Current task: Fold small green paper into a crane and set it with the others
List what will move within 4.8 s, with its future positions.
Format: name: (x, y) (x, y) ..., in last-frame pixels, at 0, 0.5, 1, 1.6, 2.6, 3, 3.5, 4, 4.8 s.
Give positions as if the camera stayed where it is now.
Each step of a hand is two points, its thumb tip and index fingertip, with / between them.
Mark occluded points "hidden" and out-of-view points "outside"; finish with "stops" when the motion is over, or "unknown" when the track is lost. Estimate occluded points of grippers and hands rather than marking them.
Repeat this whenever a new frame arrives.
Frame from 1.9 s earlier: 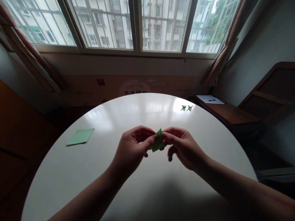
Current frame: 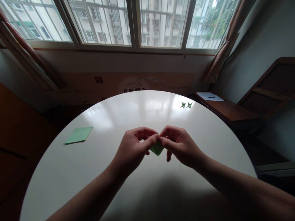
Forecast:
partly folded green origami paper: (158, 147) (157, 148) (153, 142) (155, 144) (155, 134) (158, 135) (156, 141) (157, 145) (157, 147)
left hand: (159, 137)/(159, 139) (150, 125)/(150, 130) (156, 131)/(154, 137) (158, 134)/(156, 149) (151, 128)/(152, 142) (162, 143)/(162, 152) (158, 136)/(153, 144) (158, 137)/(158, 141) (157, 137)/(157, 142)
right hand: (156, 143)/(160, 144) (157, 144)/(161, 146) (156, 140)/(157, 144) (155, 143)/(158, 148) (152, 142)/(155, 141) (161, 132)/(163, 136) (158, 134)/(156, 138) (156, 139)/(159, 143) (156, 142)/(161, 144)

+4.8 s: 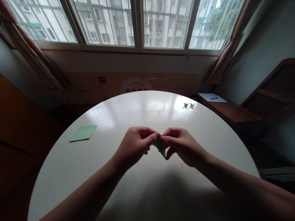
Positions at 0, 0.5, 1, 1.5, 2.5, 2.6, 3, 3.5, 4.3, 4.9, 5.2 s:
partly folded green origami paper: (160, 145) (157, 135) (163, 133) (158, 131) (160, 140) (160, 140) (162, 141) (165, 137) (164, 133) stops
left hand: (160, 135)/(161, 141) (155, 129)/(157, 133) (161, 144)/(159, 150) (158, 134)/(155, 142) (161, 137)/(159, 146) (162, 137)/(158, 146) (163, 136)/(159, 147) (166, 140)/(162, 147) (165, 137)/(163, 145) (163, 140)/(160, 146) (163, 140)/(161, 146)
right hand: (160, 140)/(164, 143) (155, 142)/(157, 145) (165, 130)/(166, 136) (161, 132)/(158, 137) (161, 136)/(162, 143) (161, 137)/(163, 143) (160, 134)/(164, 143) (163, 130)/(167, 140) (163, 133)/(165, 138) (161, 135)/(161, 139) (162, 134)/(162, 138)

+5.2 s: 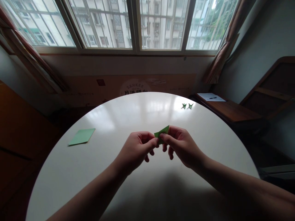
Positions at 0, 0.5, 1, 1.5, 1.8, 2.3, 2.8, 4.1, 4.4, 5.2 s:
partly folded green origami paper: (162, 134) (168, 126) (161, 135) (168, 127) (162, 133) (158, 143) (155, 146) (157, 136) (156, 136) (157, 139)
left hand: (161, 142)/(158, 148) (159, 140)/(159, 145) (158, 144)/(157, 151) (154, 137)/(154, 143) (159, 138)/(158, 142) (156, 140)/(155, 143) (154, 140)/(153, 143) (150, 137)/(151, 140) (157, 139)/(155, 144) (163, 146)/(160, 153)
right hand: (159, 136)/(159, 140) (166, 126)/(166, 130) (158, 137)/(160, 142) (165, 127)/(167, 133) (159, 134)/(160, 139) (155, 140)/(158, 142) (154, 142)/(155, 144) (160, 131)/(161, 136) (158, 134)/(157, 137) (161, 141)/(161, 141)

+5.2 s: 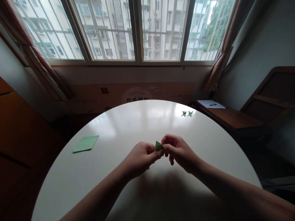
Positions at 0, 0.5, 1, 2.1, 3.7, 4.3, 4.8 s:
partly folded green origami paper: (159, 147) (158, 147) (161, 148) (159, 135) (149, 138) (150, 140) (151, 141)
left hand: (165, 153)/(162, 160) (161, 146)/(160, 152) (160, 146)/(161, 150) (149, 131)/(150, 140) (150, 138)/(151, 137) unknown
right hand: (163, 149)/(163, 149) (160, 146)/(162, 147) (161, 148)/(162, 149) (163, 138)/(163, 139) unknown

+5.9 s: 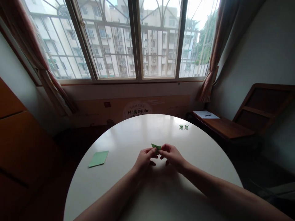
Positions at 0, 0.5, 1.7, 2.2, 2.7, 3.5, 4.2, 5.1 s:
partly folded green origami paper: (156, 149) (159, 156) (160, 160) (159, 158) (159, 160) stops
left hand: (158, 148)/(160, 151) (159, 153)/(159, 155) (162, 158)/(163, 162) (161, 156)/(161, 160) (160, 157)/(159, 161) (160, 158)/(159, 162) (160, 162)/(160, 166) (159, 157)/(159, 162)
right hand: (157, 151)/(161, 152) (160, 155)/(162, 156) (163, 160)/(160, 158) (162, 161)/(162, 156) (161, 159)/(160, 158) (161, 155)/(161, 157) (159, 160)/(161, 163) (161, 160)/(160, 159)

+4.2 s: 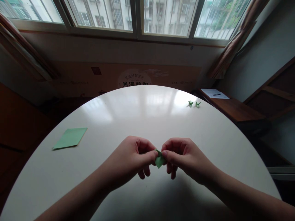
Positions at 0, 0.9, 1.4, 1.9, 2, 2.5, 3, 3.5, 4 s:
left hand: (161, 158)/(160, 164) (160, 149)/(158, 156) (160, 148)/(158, 157) (160, 148)/(160, 156) (162, 150)/(162, 156) (163, 152)/(159, 155) (162, 153)/(160, 159) (161, 157)/(164, 164) (160, 153)/(160, 158)
right hand: (159, 154)/(161, 158) (162, 154)/(161, 153) (165, 160)/(161, 157) (164, 158)/(163, 157) (164, 158)/(163, 156) (164, 160)/(161, 158) (160, 157)/(161, 156) (160, 161)/(164, 162) (161, 160)/(165, 161)

